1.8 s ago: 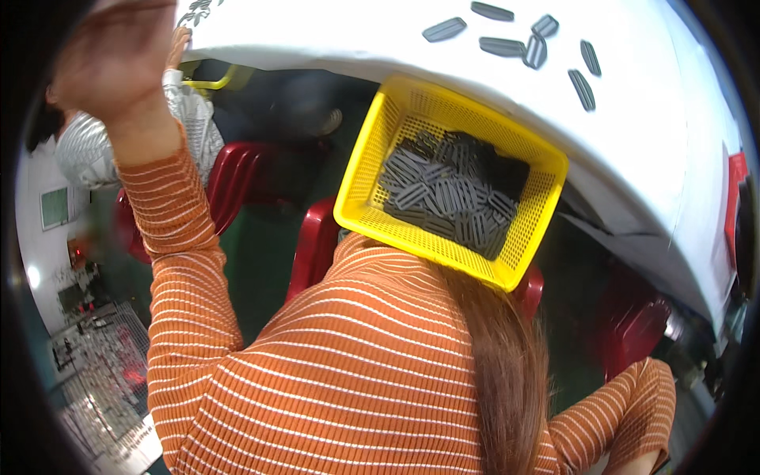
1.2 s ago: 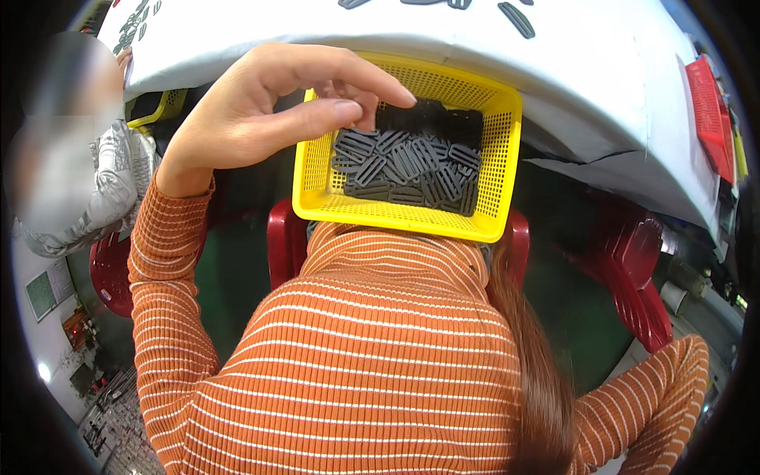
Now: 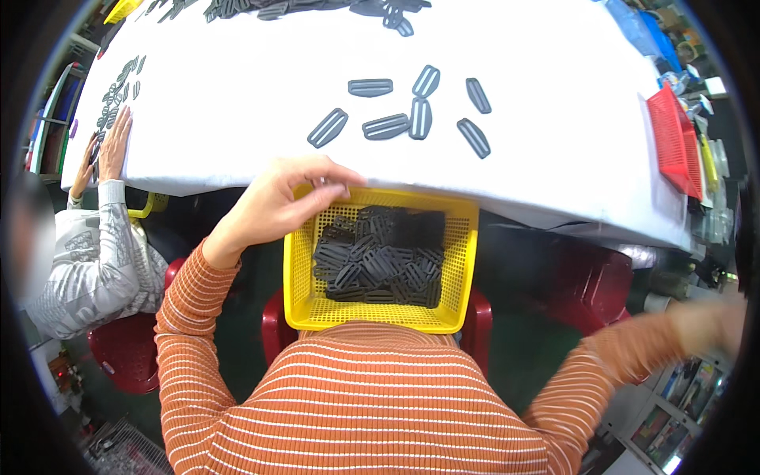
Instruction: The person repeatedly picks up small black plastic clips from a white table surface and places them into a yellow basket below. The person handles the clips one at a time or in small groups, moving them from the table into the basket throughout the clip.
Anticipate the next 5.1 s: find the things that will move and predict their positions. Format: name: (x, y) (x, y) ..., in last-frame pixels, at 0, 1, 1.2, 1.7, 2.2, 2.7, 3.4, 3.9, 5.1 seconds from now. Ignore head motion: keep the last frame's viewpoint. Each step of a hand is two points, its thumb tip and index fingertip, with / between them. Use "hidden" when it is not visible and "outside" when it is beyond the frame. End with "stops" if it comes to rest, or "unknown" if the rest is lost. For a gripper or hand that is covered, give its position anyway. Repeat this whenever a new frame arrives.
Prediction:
black plastic clip: (328, 127) (354, 139) stops
black plastic clip: (386, 127) (403, 131) (401, 143) (403, 157) (403, 157) (403, 157) (403, 157) (403, 157) (388, 168)
black plastic clip: (426, 81) (426, 81) (426, 81) (426, 81) (447, 74) (454, 79) (463, 88) stops
black plastic clip: hidden hidden hidden hidden (350, 34) (354, 63) (341, 66) stops
black plastic clip: hidden hidden hidden hidden (409, 47) (411, 59) (402, 72) stops
black plastic clip: hidden hidden hidden hidden (403, 28) (412, 41) (401, 44) stops
left hand: (335, 189)/(358, 180) (348, 161)/(351, 127) (347, 158)/(353, 128) (337, 110)/(345, 87) (319, 93)/(334, 65) (312, 88)/(345, 63) (333, 48)/(330, 31) (301, 33)/(309, 20) (338, 149)/(351, 111)

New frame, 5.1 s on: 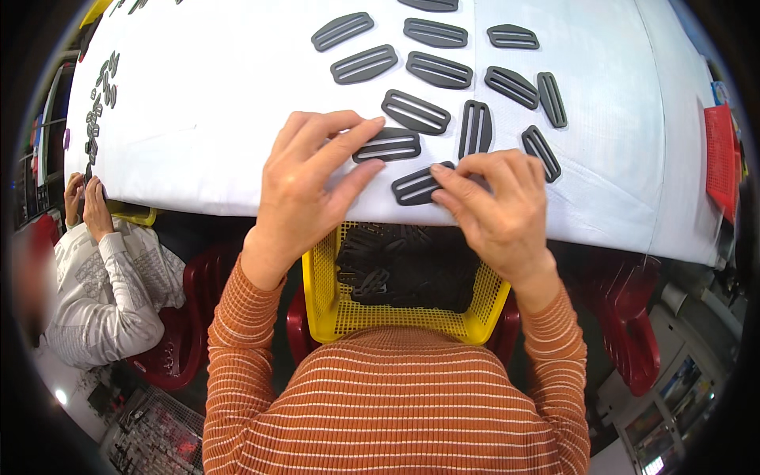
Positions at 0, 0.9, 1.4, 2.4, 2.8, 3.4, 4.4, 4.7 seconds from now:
black plastic clip: (387, 146) (381, 154) (373, 167) stops
black plastic clip: (475, 129) (475, 129) (474, 137) (483, 143) stops
black plastic clip: (416, 112) (416, 112) (419, 116) (420, 132) stops
black plastic clip: (552, 99) (552, 99) (552, 99) (552, 99) (557, 96) hidden hidden (570, 92)
black plastic clip: (541, 153) (541, 153) (544, 147) (548, 135) (556, 147) stops
black plastic clip: (439, 70) (439, 70) (439, 70) (444, 32) (450, 43) (443, 52) stops
black plastic clip: (436, 33) (436, 33) (436, 33) (436, 33) (436, 33) (440, 4) (351, 33) (351, 33)
black plastic clip: (513, 37) (513, 37) (513, 37) (513, 37) (513, 37) (507, 35) (530, 36) (537, 36)
left hand: (363, 160)/(378, 118) (361, 158)/(367, 136) (405, 127)/(427, 97) (430, 49)/(439, 26) (429, 35)/(431, 18) outside (303, 85)/(311, 63) (356, 174)/(368, 126)
right hand: (440, 199)/(444, 173) (429, 187)/(433, 165) (497, 145)/(502, 129) (552, 152)/(559, 137) (555, 103)/(565, 95) (516, 39)/(508, 21) (415, 11)/outside (574, 133)/(572, 107)

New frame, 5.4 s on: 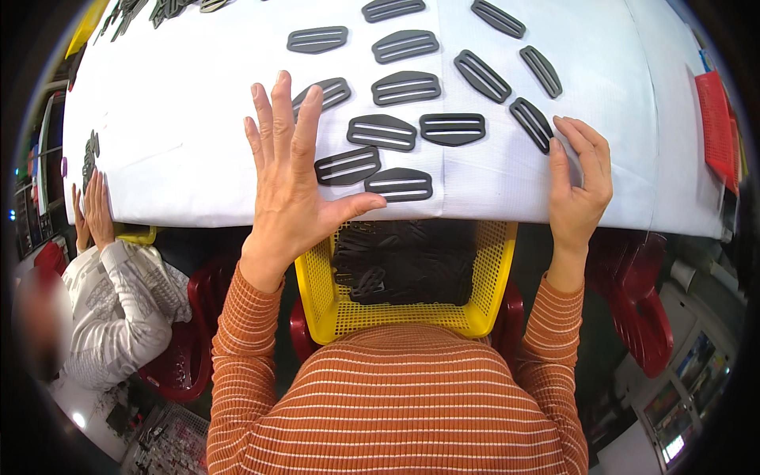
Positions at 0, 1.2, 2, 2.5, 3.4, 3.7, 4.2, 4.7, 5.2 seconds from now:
black plastic clip: hidden hidden hidden hidden (438, 148) (440, 162) (406, 179) (406, 147) (406, 147)
black plastic clip: hidden hidden hidden hidden (470, 102) (485, 113) (502, 157) stops
black plastic clip: hidden hidden hidden hidden (488, 96) (488, 96) (488, 96) (501, 122) (477, 88)
black plastic clip: hidden hidden hidden hidden (432, 37) (432, 37) (432, 37) (422, 116) (393, 99)
black plastic clip: hidden hidden hidden hidden outside outside outside outside (356, 10)
black plastic clip: hidden hidden hidden hidden (557, 37) (557, 37) (557, 37) (557, 37) outside
left hand: (386, 210)/(314, 85) (418, 155)/(402, 19) (243, 11)/(214, 3) outside (434, 139)/(465, 102) (431, 195)/(439, 149) (375, 174)/(388, 146) (405, 114)/(423, 82) (356, 45)/(361, 6)
right hand: (555, 142)/(557, 121) (388, 96)/(388, 39) outside outside (562, 73)/(556, 51) (491, 171)/(494, 135) (513, 170)/(514, 135) (518, 135)/(524, 118) (468, 49)/(473, 13)

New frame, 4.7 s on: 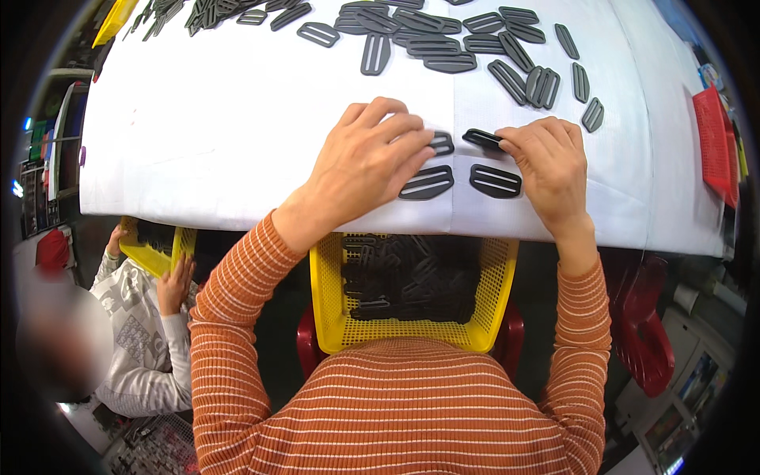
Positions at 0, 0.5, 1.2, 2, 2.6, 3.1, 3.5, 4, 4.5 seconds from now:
black plastic clip: (484, 140) (473, 125) stops
black plastic clip: (432, 145) (417, 137) stops
black plastic clip: (450, 62) (378, 73) (384, 117) stops
black plastic clip: (507, 81) (441, 71) (473, 103) stops
black plastic clip: (375, 53) (375, 53) (365, 80) (346, 103) stops
black plastic clip: (318, 33) (318, 33) (318, 33) (316, 76) (313, 86) (317, 83) stops
black plastic clip: hidden hidden hidden (324, 17) (325, 53) stops
black plastic clip: hidden hidden hidden (350, 6) (334, 13) (339, 31) stops
black plastic clip: hidden hidden hidden hidden hidden (414, 28) (406, 48) (402, 51) (406, 55)
left hand: (419, 146)/(429, 122) (377, 98)/(377, 68) (367, 92)/(368, 74) (310, 89)/(316, 64) (311, 101)/(311, 86) (305, 92)/(310, 77) (300, 92)/(308, 76) (297, 92)/(305, 76) (303, 91)/(312, 75)
right hand: (501, 149)/(503, 136) (457, 92)/(457, 64) (382, 33)/(384, 16) (360, 31)/(361, 14) (354, 11)/(357, 7) (383, 1)/outside (403, 40)/(402, 30) (412, 54)/(411, 37) (424, 43)/(430, 32)

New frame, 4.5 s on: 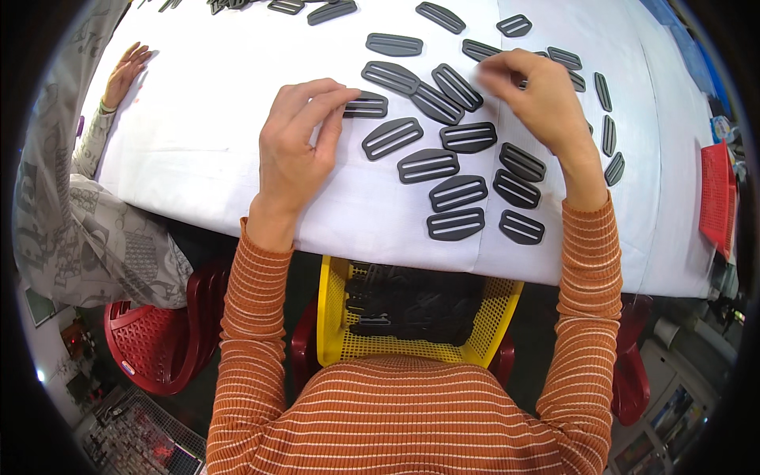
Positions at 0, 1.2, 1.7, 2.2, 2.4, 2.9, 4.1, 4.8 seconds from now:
black plastic clip: (456, 223) (465, 219) (459, 239) (464, 244) (463, 237) stops
black plastic clip: (521, 227) (522, 227) (524, 228) (513, 239) stops
black plastic clip: (457, 192) (457, 192) (457, 192) (457, 192) (464, 194) (450, 215) (455, 203) (455, 203)
black plastic clip: (392, 138) (392, 138) (392, 138) (392, 138) (392, 138) (392, 138) (397, 181) (402, 172)
black plastic clip: (362, 104) (366, 112) (366, 112) (366, 112) (366, 112) (366, 112) (366, 112) (371, 155)
black plastic clip: (437, 104) (437, 104) (437, 104) (437, 104) (437, 104) (437, 104) (446, 90) (451, 125)
black plastic clip: (457, 87) (457, 87) (457, 87) (457, 87) (457, 87) (457, 87) (457, 87) (477, 68)
left hand: (336, 107)/(351, 91) (439, 237)/(459, 214) (404, 206)/(417, 178) (445, 245)/(464, 229) (445, 214)/(465, 195) (426, 204)/(444, 185) (376, 166)/(387, 147) (360, 125)/(368, 109)
right hand: (481, 79)/(488, 66) (538, 222)/(540, 205) (538, 251)/(547, 230) (528, 243)/(536, 226) (531, 216)/(540, 195) (543, 200)/(549, 183) (469, 128)/(478, 111) (489, 83)/(495, 66)

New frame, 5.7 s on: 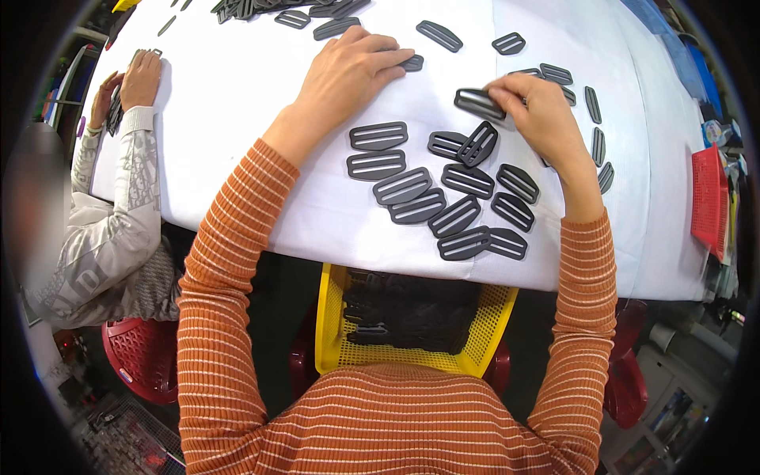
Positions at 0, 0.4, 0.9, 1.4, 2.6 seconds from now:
black plastic clip: (404, 63) (386, 96) stops
black plastic clip: (477, 144) (477, 144) (472, 157) (491, 125) (491, 125)
black plastic clip: (439, 36) (438, 34) (452, 59) hidden hidden
left hand: (396, 70)/(405, 51) (375, 67)/(378, 56) (389, 185)/(399, 163) (422, 269)/(446, 233) (442, 208)/(446, 172)
right hand: (492, 85)/(489, 76) (450, 47)/(455, 49) (501, 149)/(487, 130) (526, 216)/(531, 173) (481, 195)/(485, 169)

